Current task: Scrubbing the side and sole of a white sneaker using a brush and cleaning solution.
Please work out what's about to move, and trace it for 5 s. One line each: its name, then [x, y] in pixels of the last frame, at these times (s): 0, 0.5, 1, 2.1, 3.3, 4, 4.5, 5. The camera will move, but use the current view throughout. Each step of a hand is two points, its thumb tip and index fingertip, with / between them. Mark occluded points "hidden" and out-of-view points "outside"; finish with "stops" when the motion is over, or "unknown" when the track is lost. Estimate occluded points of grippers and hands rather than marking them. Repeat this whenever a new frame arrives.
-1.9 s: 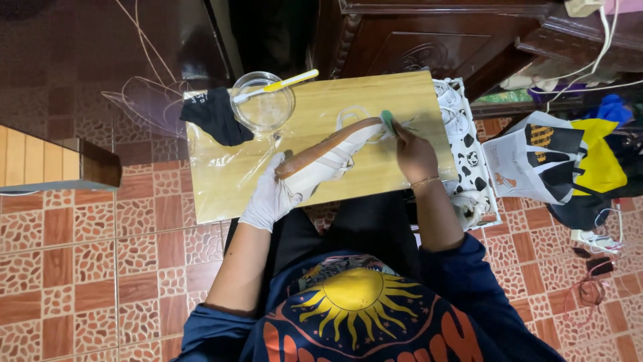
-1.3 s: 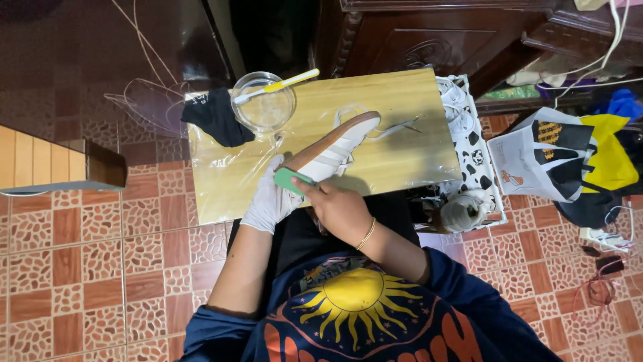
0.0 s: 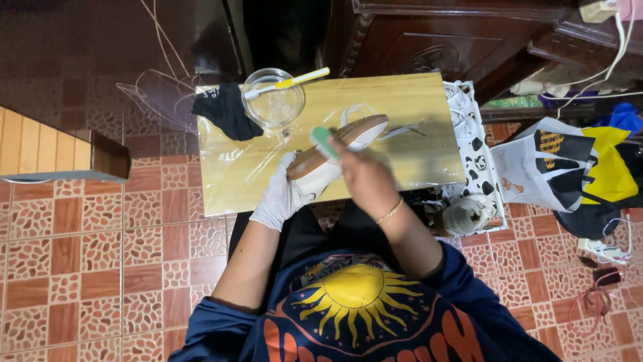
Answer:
white sneaker with brown gum sole: [334, 158] [337, 151] [342, 156] [334, 150] [309, 179] [309, 176] [311, 178] [282, 186]
green scrub brush: [328, 146] [304, 180] [337, 168] [347, 156] [372, 162] [348, 175] [369, 163] [344, 149]
left hand: [295, 148]/[311, 163] [283, 153]/[304, 169] [341, 208]/[329, 154] [338, 214]/[322, 148] [276, 218]/[283, 207] [300, 202]/[289, 192] [300, 199]/[290, 193] [262, 211]/[257, 198]
right hand: [342, 163]/[330, 139] [319, 195]/[307, 180] [351, 183]/[345, 171] [353, 167]/[346, 146] [379, 173]/[374, 149] [360, 192]/[352, 175] [381, 178]/[373, 158] [351, 163]/[342, 139]

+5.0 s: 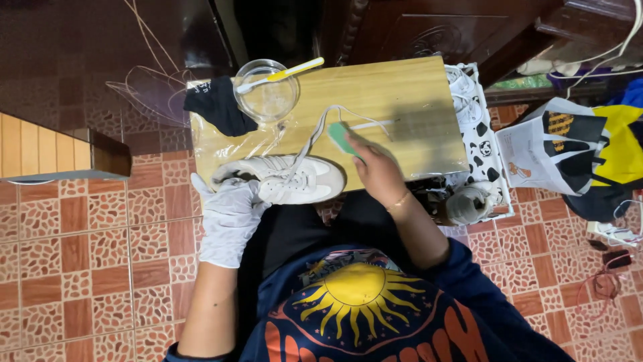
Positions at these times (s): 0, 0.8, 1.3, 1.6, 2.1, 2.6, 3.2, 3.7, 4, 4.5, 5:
white sneaker with brown gum sole: [281, 180] [278, 180] [281, 181] [281, 184] [286, 173] [329, 150] [326, 155] stops
green scrub brush: [345, 141] [395, 100] [387, 128] [405, 146] [364, 168] [394, 150] [309, 112] [272, 97] [270, 101] [275, 94] [381, 124]
left hand: [261, 205]/[257, 192] [270, 201]/[262, 194] [268, 203]/[264, 189] [257, 212]/[210, 159] [257, 204]/[241, 167] [309, 158]/[284, 144] [305, 160]/[294, 143] [299, 165]/[288, 147] [299, 162]/[287, 147] [300, 165]/[288, 144] [314, 146]/[294, 138]
right hand: [352, 155]/[342, 131] [403, 112]/[397, 94] [395, 138]/[389, 121] [407, 159]/[407, 145] [362, 178]/[352, 178] [389, 166]/[382, 158] [329, 123]/[324, 109] [290, 102]/[275, 88] [288, 104]/[274, 95] [294, 101]/[281, 89] [381, 148]/[391, 109]

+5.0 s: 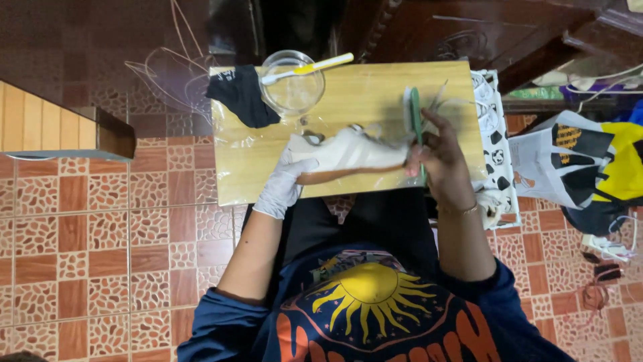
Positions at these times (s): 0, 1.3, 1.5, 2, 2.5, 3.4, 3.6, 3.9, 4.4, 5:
white sneaker with brown gum sole: [350, 157] [363, 146] [364, 145] stops
green scrub brush: [415, 126] [341, 156] [352, 147] [348, 147] [331, 162] [334, 147] [323, 178] [358, 139] [346, 155] [354, 149]
left hand: [343, 143]/[318, 133] [327, 147]/[320, 131] [325, 147]/[318, 131] [322, 151]/[317, 137] stops
right hand: [413, 150]/[426, 111] [352, 177]/[345, 166] [364, 165]/[358, 152] [360, 165]/[352, 148] [343, 181]/[335, 165] [347, 166]/[337, 148] [341, 193]/[329, 177] [371, 157]/[361, 138] [361, 176]/[348, 155] [367, 167]/[356, 146]

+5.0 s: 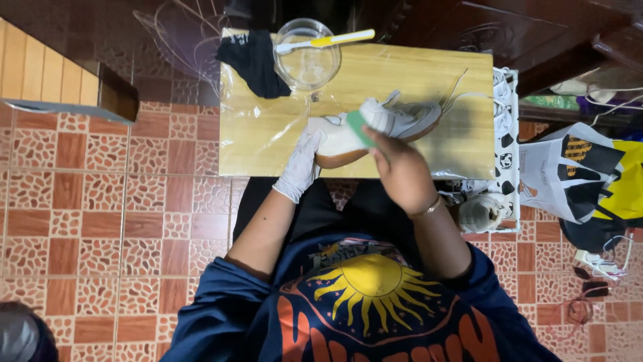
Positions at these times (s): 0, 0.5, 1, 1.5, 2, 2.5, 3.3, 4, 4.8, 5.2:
green scrub brush: [363, 131] [400, 147] [396, 127] [364, 128] [375, 119] [378, 106] [379, 120] [365, 126] [358, 124] [360, 120]
right hand: [374, 151]/[365, 128] [403, 156]/[395, 142] [402, 125]/[372, 113] [342, 142]/[351, 121] [355, 129]/[367, 110] [349, 116]/[368, 102] [358, 128]/[372, 112] [340, 135]/[353, 117] [333, 137]/[348, 119] [337, 134]/[351, 114]

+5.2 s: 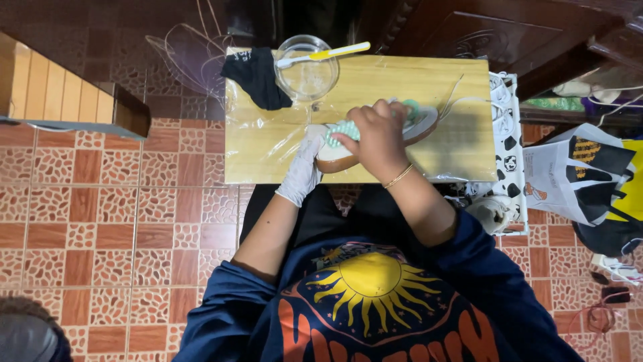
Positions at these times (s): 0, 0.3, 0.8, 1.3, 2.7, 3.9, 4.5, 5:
green scrub brush: [360, 127] [408, 104] [393, 121] [395, 135] [382, 85] [380, 147] [366, 151] [379, 148]
left hand: [327, 134]/[325, 123] [331, 131]/[328, 119] [328, 133]/[326, 122] [327, 134]/[326, 123] [326, 135]/[325, 123] [349, 154]/[328, 130] [354, 143]/[334, 123] [349, 145]/[332, 125]
right hand: [339, 140]/[351, 121] [384, 108]/[401, 98] [370, 130]/[386, 115] [370, 141]/[386, 128] [382, 97]/[386, 79] [379, 159]/[383, 138] [365, 166]/[367, 146] [379, 160]/[382, 140]

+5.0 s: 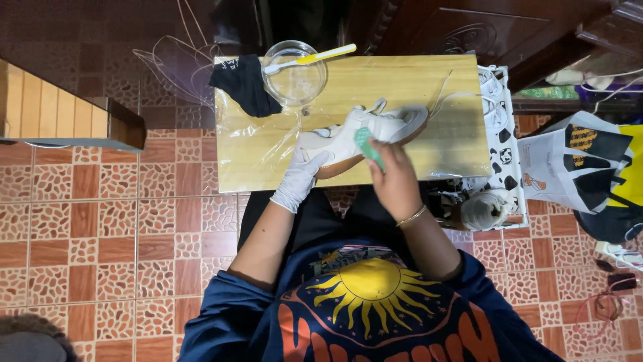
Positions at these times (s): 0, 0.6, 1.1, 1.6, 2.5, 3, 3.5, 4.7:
green scrub brush: [370, 149] [415, 134] [436, 128] [423, 140] [418, 128] [420, 125] [413, 141] [423, 122]
left hand: [339, 147]/[321, 127] [340, 149]/[320, 126] [342, 157]/[322, 128] [340, 175]/[342, 147] [329, 166]/[335, 162] [331, 168]/[334, 159] [326, 170]/[328, 158] [321, 142]/[318, 129]
right hand: [370, 161]/[372, 140] [416, 141]/[415, 128] [437, 138]/[439, 124] [422, 148]/[428, 132] [419, 137]/[422, 124] [423, 136]/[425, 123] [412, 150]/[417, 132] [424, 135]/[427, 120]

